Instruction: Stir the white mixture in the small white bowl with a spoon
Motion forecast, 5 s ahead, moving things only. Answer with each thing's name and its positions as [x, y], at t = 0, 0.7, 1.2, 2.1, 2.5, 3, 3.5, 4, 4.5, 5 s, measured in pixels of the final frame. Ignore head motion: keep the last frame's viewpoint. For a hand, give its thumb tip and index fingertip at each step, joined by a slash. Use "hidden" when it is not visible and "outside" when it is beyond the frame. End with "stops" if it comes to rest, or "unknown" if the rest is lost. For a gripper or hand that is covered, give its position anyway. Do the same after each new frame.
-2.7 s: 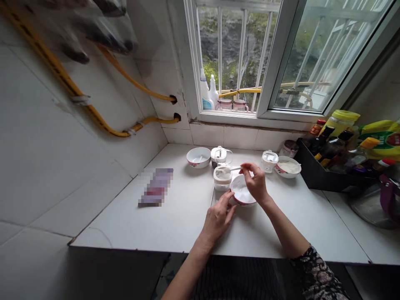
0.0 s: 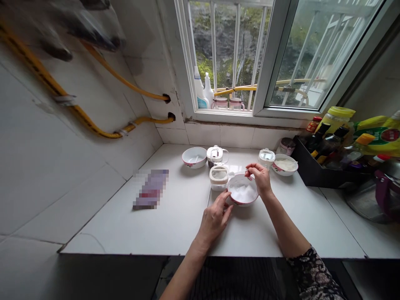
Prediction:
small white plastic spoon: [240, 172] [245, 180] [243, 184] [243, 183] [240, 185] [242, 180] [227, 172] [240, 182] stops
right hand: [249, 168]/[247, 168] [254, 172]/[250, 174] [249, 177]/[246, 181] [252, 175]/[248, 177] [248, 178]/[244, 180] [252, 174]/[249, 174] [236, 171]/[231, 173] [248, 176]/[243, 179] [251, 174]/[247, 175] [253, 173]/[249, 175]

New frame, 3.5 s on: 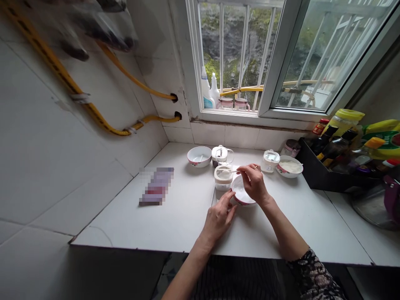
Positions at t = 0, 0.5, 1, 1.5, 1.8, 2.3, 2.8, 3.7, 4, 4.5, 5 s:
small white plastic spoon: [232, 172] [245, 182] [246, 181] [246, 181] [247, 180] [234, 170] [247, 182] [248, 182] [246, 180] [231, 174] [246, 183]
right hand: [241, 171]/[237, 173] [252, 177]/[248, 179] [256, 175]/[252, 176] [258, 174]/[253, 175] [258, 174]/[255, 174] [242, 170]/[239, 171] [255, 175]/[252, 178] [256, 174]/[253, 176] [257, 174]/[254, 175] [241, 174]/[236, 176] [252, 177]/[248, 181]

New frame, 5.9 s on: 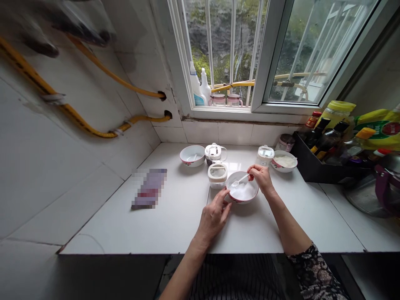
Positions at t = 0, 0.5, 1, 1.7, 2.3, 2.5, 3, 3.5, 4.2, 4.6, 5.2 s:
small white plastic spoon: [242, 179] [238, 168] [234, 170] [241, 181] [243, 177] [240, 172] [225, 170] [239, 180] [241, 179] [241, 178] [232, 165]
right hand: [250, 171]/[247, 173] [248, 164]/[246, 164] [244, 167]/[240, 169] [249, 174]/[245, 176] [253, 170]/[250, 171] [251, 166]/[249, 167] [234, 172]/[230, 173] [246, 173]/[242, 177] [249, 172]/[245, 174] [252, 172]/[249, 172] [244, 163]/[242, 163]

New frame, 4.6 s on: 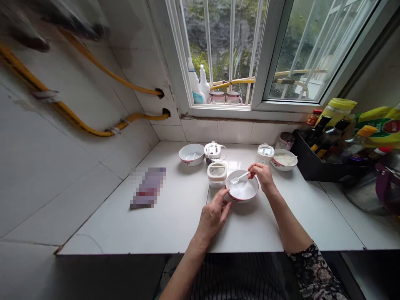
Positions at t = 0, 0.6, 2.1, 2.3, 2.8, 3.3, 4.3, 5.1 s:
small white plastic spoon: [241, 177] [232, 164] [242, 178] [240, 172] [224, 169] [240, 179] stops
right hand: [252, 170]/[249, 171] [244, 162]/[242, 162] [252, 169]/[249, 171] [251, 167]/[248, 168] [235, 170]/[229, 172] [246, 172]/[242, 175] [250, 170]/[247, 173] [252, 170]/[248, 171]

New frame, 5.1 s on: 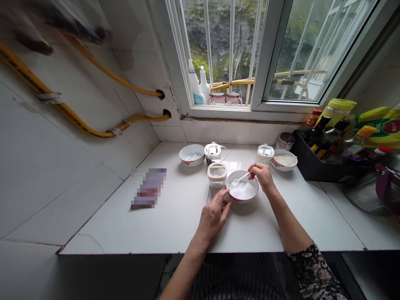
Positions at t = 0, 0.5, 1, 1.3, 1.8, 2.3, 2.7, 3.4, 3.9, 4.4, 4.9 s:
small white plastic spoon: [242, 178] [232, 164] [241, 176] [238, 183] [242, 181] [242, 181] [243, 180] [224, 169] [241, 180] stops
right hand: [252, 171]/[248, 171] [243, 162]/[240, 162] [249, 169]/[246, 172] [243, 175]/[241, 180] [248, 173]/[245, 176] [250, 172]/[247, 175] [251, 170]/[248, 173] [233, 167]/[229, 169] [248, 170]/[245, 175] [245, 176]/[241, 179] [248, 173]/[244, 176]

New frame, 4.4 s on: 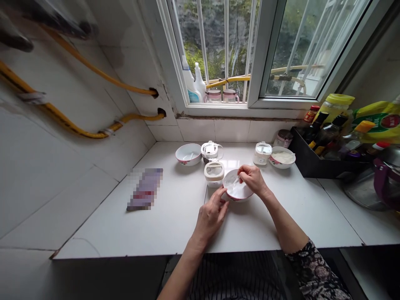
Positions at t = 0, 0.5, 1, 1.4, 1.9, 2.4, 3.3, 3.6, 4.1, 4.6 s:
small white plastic spoon: [236, 181] [238, 179] [239, 176] [231, 163] [239, 170] [235, 178] [238, 174] [237, 168] [221, 168] [238, 177]
right hand: [242, 175]/[238, 178] [246, 171]/[242, 174] [249, 169]/[245, 170] [242, 160]/[240, 161] [248, 164]/[243, 166] [242, 172]/[238, 175] [249, 168]/[246, 169] [248, 164]/[245, 164] [232, 167]/[228, 169] [242, 170]/[238, 174]

